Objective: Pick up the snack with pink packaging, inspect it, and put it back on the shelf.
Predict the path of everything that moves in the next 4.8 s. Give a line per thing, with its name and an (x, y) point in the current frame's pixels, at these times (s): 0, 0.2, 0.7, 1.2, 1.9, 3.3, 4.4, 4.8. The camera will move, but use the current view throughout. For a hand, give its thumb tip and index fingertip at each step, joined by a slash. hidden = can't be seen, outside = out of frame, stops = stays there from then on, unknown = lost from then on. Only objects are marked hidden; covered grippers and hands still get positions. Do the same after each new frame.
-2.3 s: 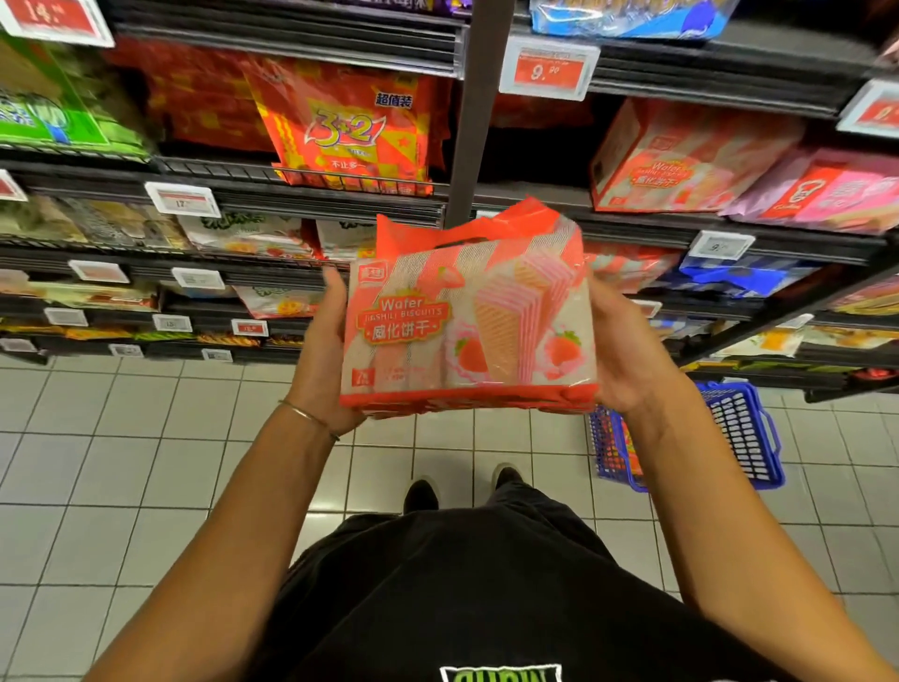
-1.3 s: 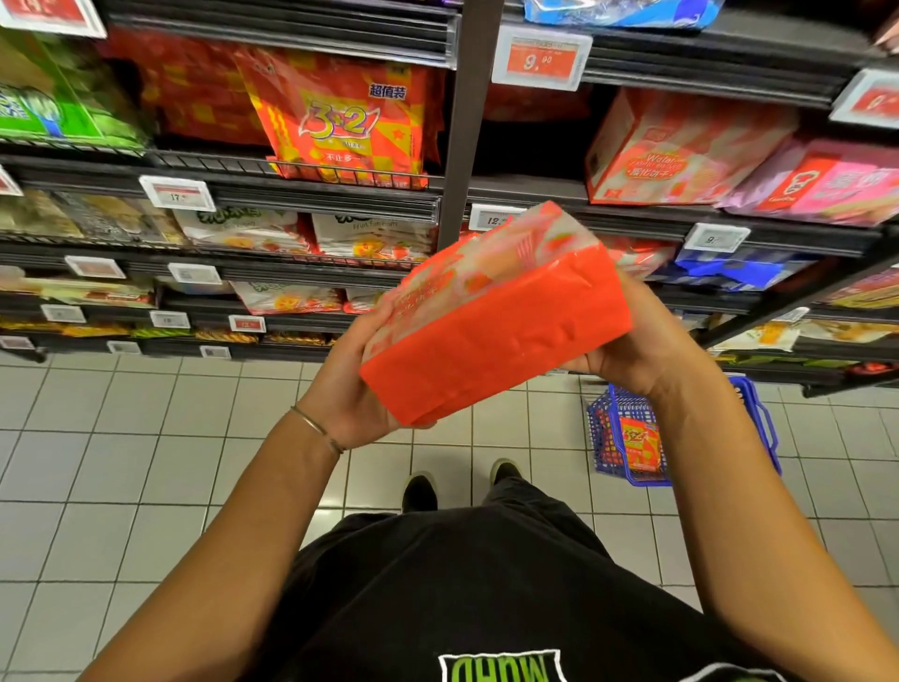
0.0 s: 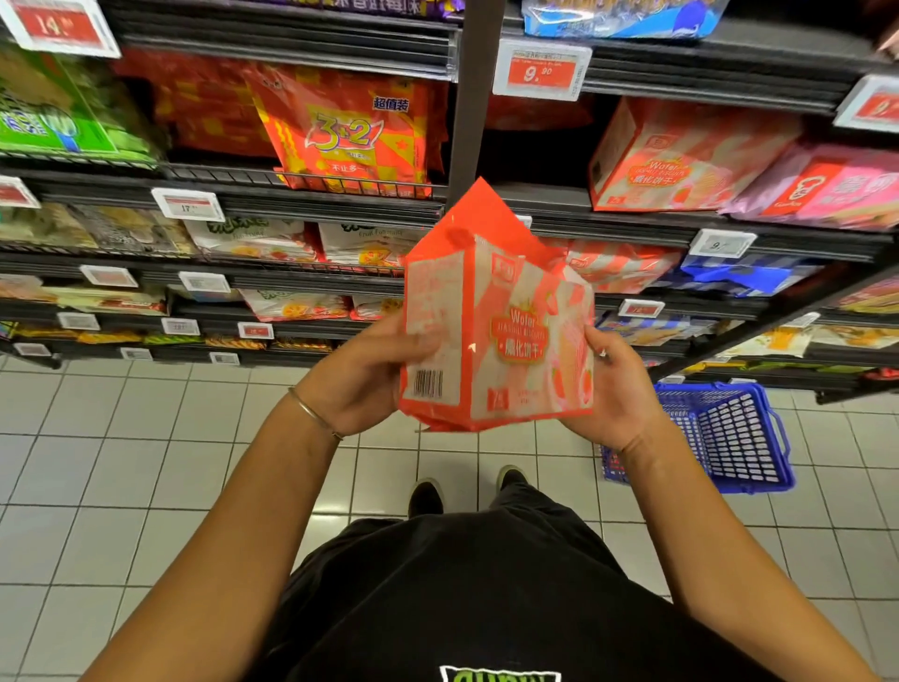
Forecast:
red-and-white striped strawberry wafer bag: (494, 321) (500, 326) (502, 328) (490, 325) (504, 333) (487, 331) (532, 312) (567, 288)
left hand: (449, 349)/(471, 318) (448, 357)/(464, 320) (435, 356)/(452, 322) (407, 297)/(438, 298) (445, 316)/(431, 299) (407, 325)/(453, 335) (486, 283)/(479, 285) (503, 258)/(491, 261)
right hand: (579, 330)/(536, 325) (583, 322)/(544, 310) (582, 322)/(546, 305) (555, 309)/(541, 295) (616, 273)/(553, 286) (562, 253)/(533, 270) (588, 311)/(545, 326) (626, 293)/(586, 306)

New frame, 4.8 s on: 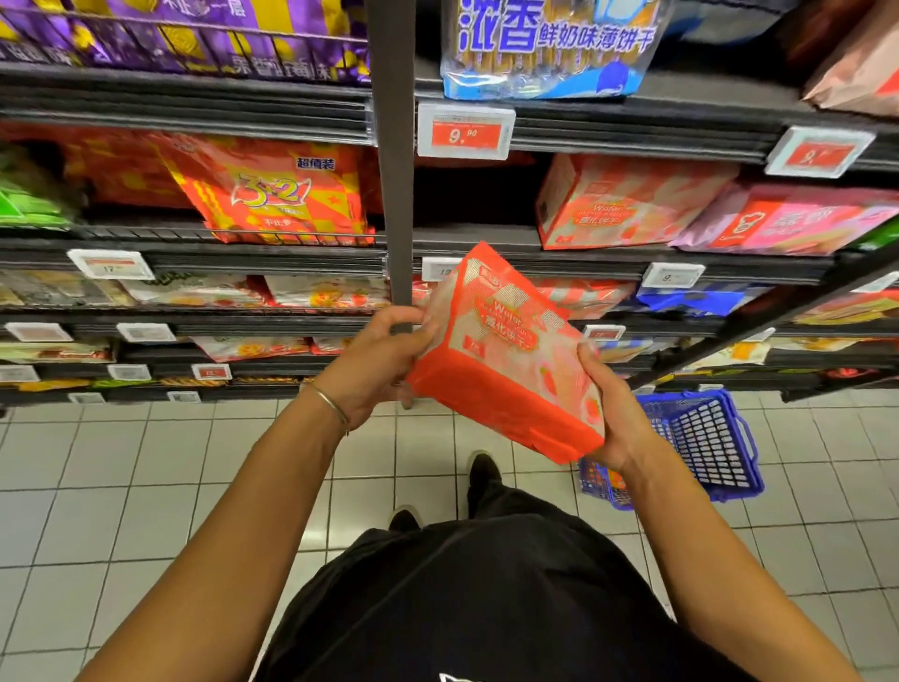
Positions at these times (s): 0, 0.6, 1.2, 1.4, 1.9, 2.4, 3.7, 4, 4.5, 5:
red-and-white striped strawberry wafer bag: (508, 354) (562, 231) (518, 211) (502, 206) (491, 198) (486, 195) (479, 202) stops
red-and-white striped strawberry wafer bag: (629, 202) (629, 202) (629, 202) (629, 202) (629, 202) (627, 214) (648, 219) (662, 235) (630, 347) (553, 503)
left hand: (443, 321)/(435, 319) (503, 199)/(482, 207) (528, 163)/(471, 191) (506, 173)/(508, 200) (504, 194)/(521, 200) (499, 194)/(492, 184) (615, 247)/(599, 212) (617, 253)/(592, 211) (574, 377)/(540, 327) (454, 544)/(467, 502)
right hand: (575, 345)/(538, 354) (579, 248)/(652, 227) (529, 237)/(590, 191) (531, 244)/(561, 194) (592, 260)/(593, 233) (664, 226)/(701, 217) (712, 230)/(710, 224) (735, 257)/(735, 242) (710, 407)/(682, 363) (657, 553)/(641, 462)

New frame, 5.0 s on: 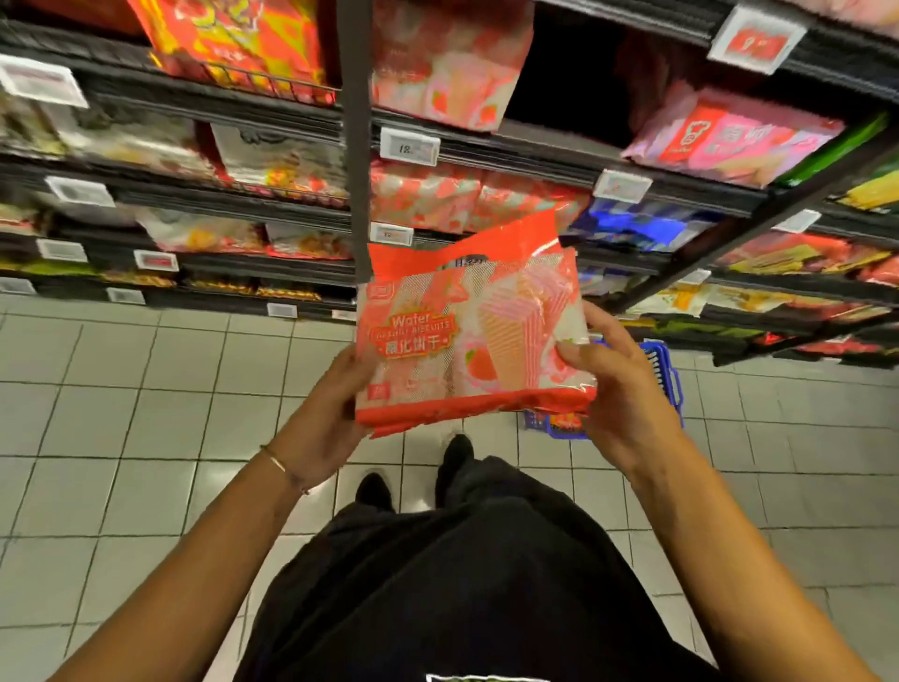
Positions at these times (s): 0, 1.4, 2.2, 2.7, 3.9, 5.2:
red-and-white striped strawberry wafer bag: (475, 330) (631, 414) (654, 407) (629, 388) (643, 325) (620, 359)
left hand: (377, 352)/(397, 337) (485, 354)/(531, 371) (531, 390)/(531, 378) (493, 301)/(533, 302) (594, 289)/(540, 269) (557, 369)/(501, 322)
right hand: (557, 359)/(560, 306) (675, 390)/(637, 383) (701, 384)/(659, 366) (680, 364)/(617, 376) (580, 434)/(661, 296) (703, 336)/(643, 329)

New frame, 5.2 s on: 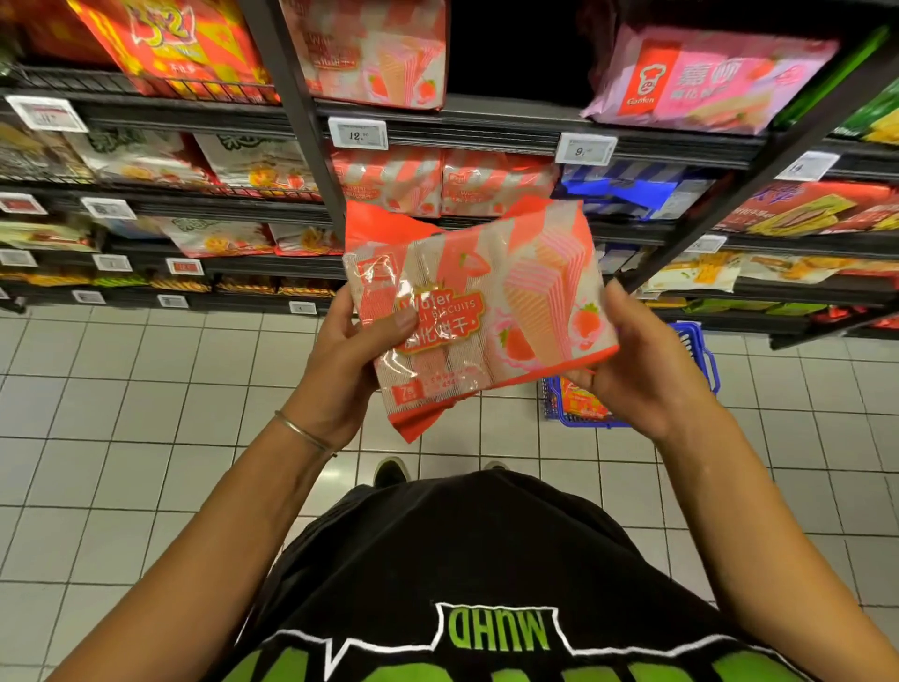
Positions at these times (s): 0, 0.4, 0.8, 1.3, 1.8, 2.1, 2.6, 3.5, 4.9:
red-and-white striped strawberry wafer bag: (480, 309) (485, 331) (490, 335) (510, 331) (505, 309) (506, 309) (508, 306) (510, 315) (542, 221)
left hand: (420, 323)/(400, 286) (418, 341)/(408, 298) (422, 330)/(410, 297) (413, 268)/(445, 280) (428, 319)/(426, 300) (426, 387)/(414, 286) (424, 383)/(414, 276) (418, 302)/(469, 330) (483, 226)/(473, 217)
right hand: (602, 287)/(558, 287) (555, 332)/(541, 328) (557, 338)/(541, 334) (598, 315)/(527, 353) (574, 348)/(557, 322) (574, 380)/(566, 312) (572, 374)/(573, 295) (630, 246)/(558, 266) (610, 248)/(614, 212)

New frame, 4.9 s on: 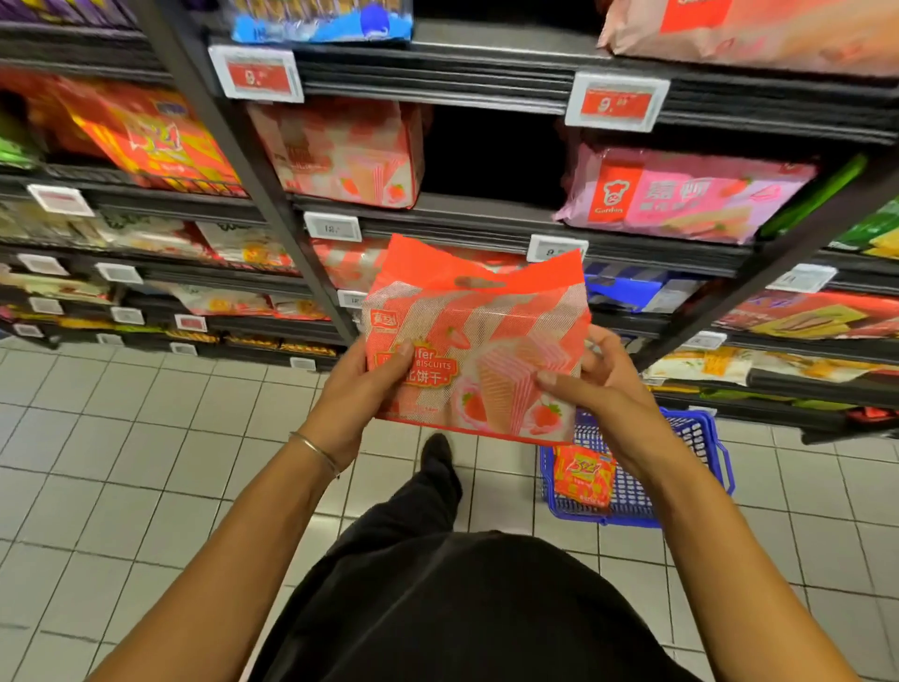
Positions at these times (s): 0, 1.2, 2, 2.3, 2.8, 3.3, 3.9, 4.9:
red-and-white striped strawberry wafer bag: (478, 342) (487, 169) (492, 167) (481, 160) (480, 163) (489, 163) stops
pink Garden wafer pack: (681, 194) (681, 194) (681, 194) (681, 194) (681, 194) (681, 194) (706, 185) (586, 277)
left hand: (412, 346)/(412, 330) (437, 179)/(423, 162) (440, 173)/(423, 147) (440, 174)/(418, 150) (448, 178)/(425, 162) (505, 221)/(506, 201) (633, 212)/(619, 174) (456, 259)/(487, 285)
right hand: (538, 384)/(560, 335) (531, 203)/(571, 172) (550, 183)/(557, 184) (550, 177)/(552, 169) (554, 207)/(558, 161) (663, 227)/(671, 206) (749, 205)/(768, 189) (696, 235)/(700, 257)

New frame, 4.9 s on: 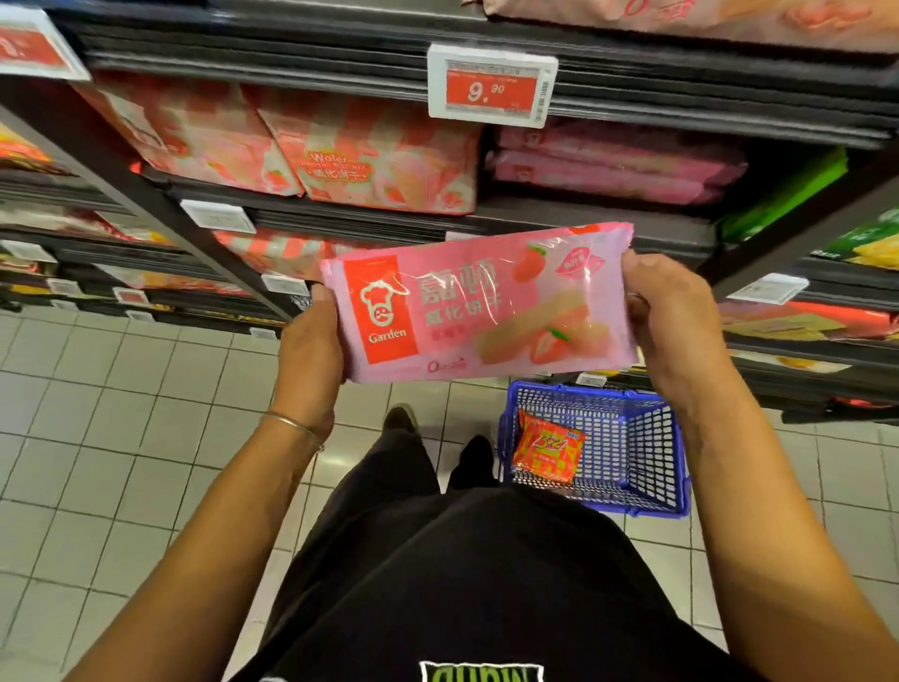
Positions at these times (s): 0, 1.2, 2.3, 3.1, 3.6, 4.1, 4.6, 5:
pink Garden wafer pack: (480, 305) (152, 580) outside outside outside outside outside outside
left hand: (321, 282)/(363, 312) (96, 453)/(166, 428) (26, 516)/(86, 510) (76, 514)/(183, 481) (11, 503)/(125, 473) outside/(158, 501) (141, 536)/(192, 494) (200, 530)/(269, 542)
right hand: (619, 254)/(616, 287) (446, 418)/(421, 420) (407, 447)/(383, 444) (389, 500)/(385, 517) (385, 512)/(353, 524) (429, 510)/(415, 498) (441, 510)/(444, 495) (352, 575)/(330, 517)

